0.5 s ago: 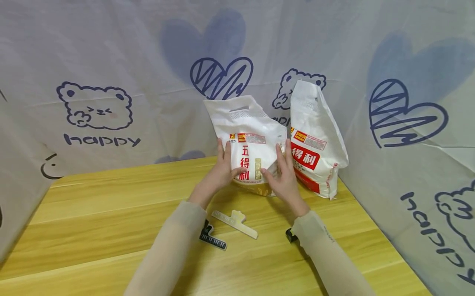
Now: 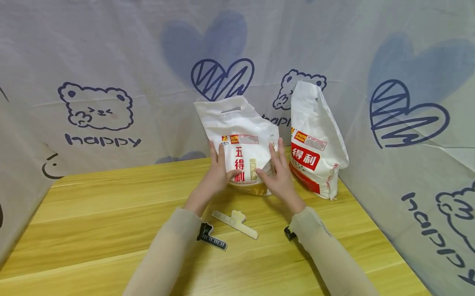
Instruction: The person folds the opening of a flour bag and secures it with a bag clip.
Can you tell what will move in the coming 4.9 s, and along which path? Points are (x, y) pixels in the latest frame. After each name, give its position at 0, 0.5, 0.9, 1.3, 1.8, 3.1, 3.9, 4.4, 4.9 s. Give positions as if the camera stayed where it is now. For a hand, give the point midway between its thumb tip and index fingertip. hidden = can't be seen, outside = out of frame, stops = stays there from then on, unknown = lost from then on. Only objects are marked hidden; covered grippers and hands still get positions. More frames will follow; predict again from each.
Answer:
white flour bag with gold base: (243, 150) (232, 151) (221, 152) (207, 153) (189, 153) (147, 154) (129, 157) stops
left hand: (230, 155) (219, 157) (209, 158) (195, 160) (179, 161) (141, 166) (123, 170) stops
right hand: (261, 156) (251, 156) (241, 156) (227, 156) (211, 156) (174, 156) (159, 159) (160, 159) (170, 152)

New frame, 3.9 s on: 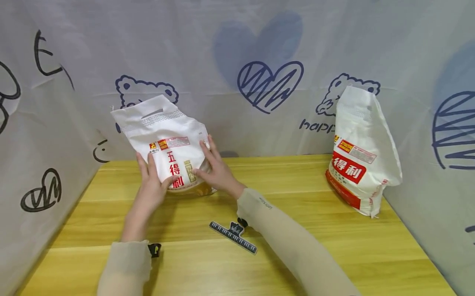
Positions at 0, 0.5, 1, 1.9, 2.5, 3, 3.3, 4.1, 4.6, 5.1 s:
left hand: (165, 162) (165, 162) (164, 161) (167, 125) (169, 108) (172, 104) (172, 108) (166, 114) (163, 118) (157, 125)
right hand: (198, 155) (199, 155) (209, 149) (216, 135) (209, 131) (206, 131) (206, 132) (204, 134) (204, 137) (206, 140)

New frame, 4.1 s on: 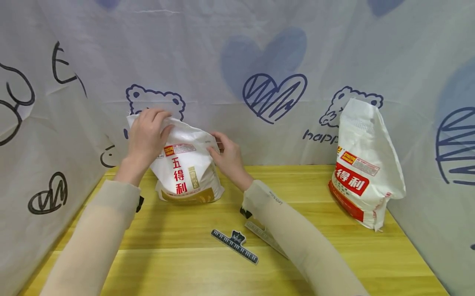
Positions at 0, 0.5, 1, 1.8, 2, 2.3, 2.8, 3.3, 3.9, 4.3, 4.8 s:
left hand: (173, 121) (170, 125) (164, 131) (162, 139) (163, 141) (168, 139) (169, 128) stops
right hand: (209, 141) (209, 144) (210, 147) (208, 153) (205, 152) (207, 146) (206, 146) (206, 147) stops

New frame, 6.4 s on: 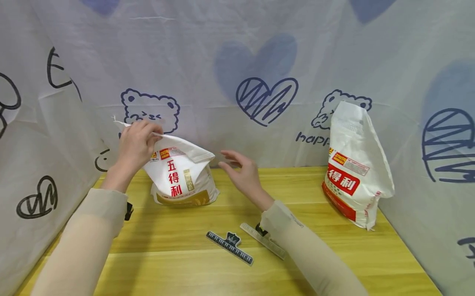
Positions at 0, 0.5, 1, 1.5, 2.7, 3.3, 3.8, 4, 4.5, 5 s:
cream bag clip: (262, 239) (262, 239) (262, 239) (262, 239) (263, 238) (264, 238) (265, 236) (264, 234) (261, 225) (258, 213)
right hand: (220, 157) (232, 166) (243, 180) (251, 195) (260, 222) (261, 223) (262, 221) (262, 220) (261, 210) (261, 203)

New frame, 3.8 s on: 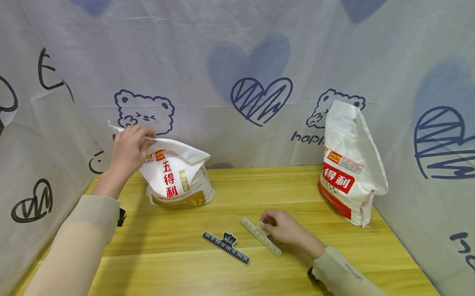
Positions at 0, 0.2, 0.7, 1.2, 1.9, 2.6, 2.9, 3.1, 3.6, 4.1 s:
cream bag clip: (261, 236) (260, 234) (258, 225) (254, 213) (249, 197) (238, 185) (233, 181) (230, 180) (223, 174) (216, 167)
right hand: (258, 221) (258, 220) (257, 209) (257, 202) (253, 190) (243, 181) (238, 177) (235, 175) (228, 170) (222, 164)

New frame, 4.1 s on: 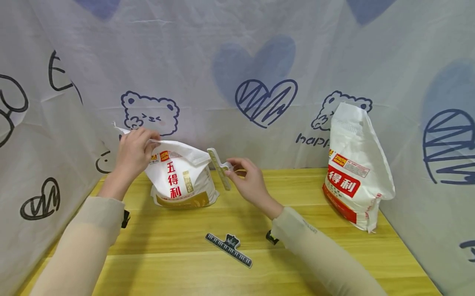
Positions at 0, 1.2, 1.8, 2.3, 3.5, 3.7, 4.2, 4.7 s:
cream bag clip: (220, 169) (207, 156) (203, 147) (196, 138) (185, 146) (186, 147) (183, 147) (182, 147)
right hand: (226, 165) (213, 152) (209, 145) (203, 136) (191, 142) stops

